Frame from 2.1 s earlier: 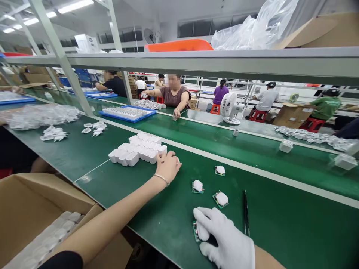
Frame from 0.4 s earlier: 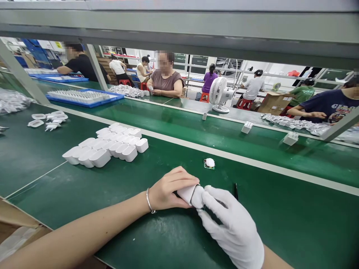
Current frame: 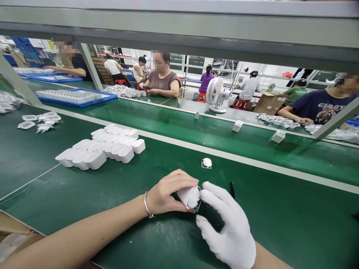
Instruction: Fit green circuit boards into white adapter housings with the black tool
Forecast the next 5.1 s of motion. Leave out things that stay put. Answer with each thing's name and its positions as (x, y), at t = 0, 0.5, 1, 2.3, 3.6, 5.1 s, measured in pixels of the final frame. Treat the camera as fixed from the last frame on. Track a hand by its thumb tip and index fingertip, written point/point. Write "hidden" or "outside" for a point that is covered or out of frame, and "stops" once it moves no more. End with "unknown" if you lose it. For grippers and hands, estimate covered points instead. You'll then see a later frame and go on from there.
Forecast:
white adapter housing: (188, 197) (202, 201) (191, 195) hidden hidden hidden
green circuit board with white pad: (195, 200) (198, 203) (195, 197) (190, 185) (192, 192) (193, 196)
black tweezers: (233, 191) (233, 191) (233, 191) (207, 183) (223, 186) (229, 193)
left hand: (195, 212)/(200, 184) (200, 222)/(205, 186) (195, 213)/(201, 176) (193, 196)/(188, 161) (195, 204)/(192, 168) (196, 209)/(198, 174)
right hand: (203, 211)/(202, 191) (200, 195)/(199, 175) (200, 195)/(196, 178) (217, 189)/(212, 182) (214, 181)/(220, 179) (217, 187)/(222, 185)

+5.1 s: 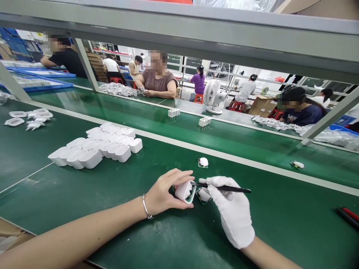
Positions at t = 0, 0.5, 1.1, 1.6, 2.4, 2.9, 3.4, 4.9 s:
white adapter housing: (185, 191) hidden (233, 147) (189, 138) stops
green circuit board with white pad: (190, 194) (188, 185) hidden hidden hidden hidden hidden hidden
black tweezers: (223, 188) (223, 210) (222, 245) stops
white adapter housing: (136, 145) (136, 145) (127, 143) (172, 159) (176, 171) stops
green circuit board with white pad: (203, 162) (203, 162) (203, 162) (203, 164) (185, 174) (186, 173) (185, 174) (179, 170)
green circuit board with white pad: (297, 165) (297, 165) (297, 165) (297, 165) (297, 165) (297, 165) (297, 165) (208, 142)
left hand: (193, 206)/(194, 172) (192, 197)/(188, 162) (135, 147)/(141, 142) (171, 166)/(172, 149) (178, 173)/(184, 160) (174, 173)/(184, 160) (176, 175)/(185, 161) (181, 179)/(187, 162)
right hand: (212, 184)/(217, 182) (206, 195)/(203, 177) (233, 145)/(234, 143) (205, 169)/(203, 156) (194, 179)/(189, 169) (199, 179)/(189, 171) (197, 179)/(187, 168) (206, 142)/(207, 140)

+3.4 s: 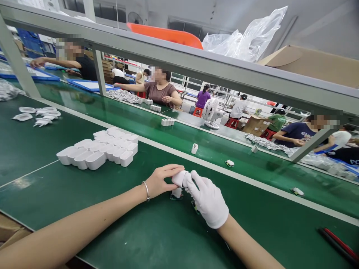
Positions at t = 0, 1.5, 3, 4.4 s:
black tweezers: (226, 243) (226, 243) (225, 208) (229, 209)
white adapter housing: (179, 179) (180, 177) (197, 213) (197, 217)
green circuit board with white pad: (187, 181) (181, 177) (198, 213) (200, 220)
green circuit board with white pad: (229, 163) (205, 155) (202, 176) (202, 176)
left hand: (176, 183)/(186, 170) (181, 187)/(187, 171) (197, 233)/(202, 216) (194, 235)/(204, 213)
right hand: (196, 187)/(187, 177) (204, 155)/(205, 152) (224, 204)/(225, 202) (226, 204)/(226, 204)

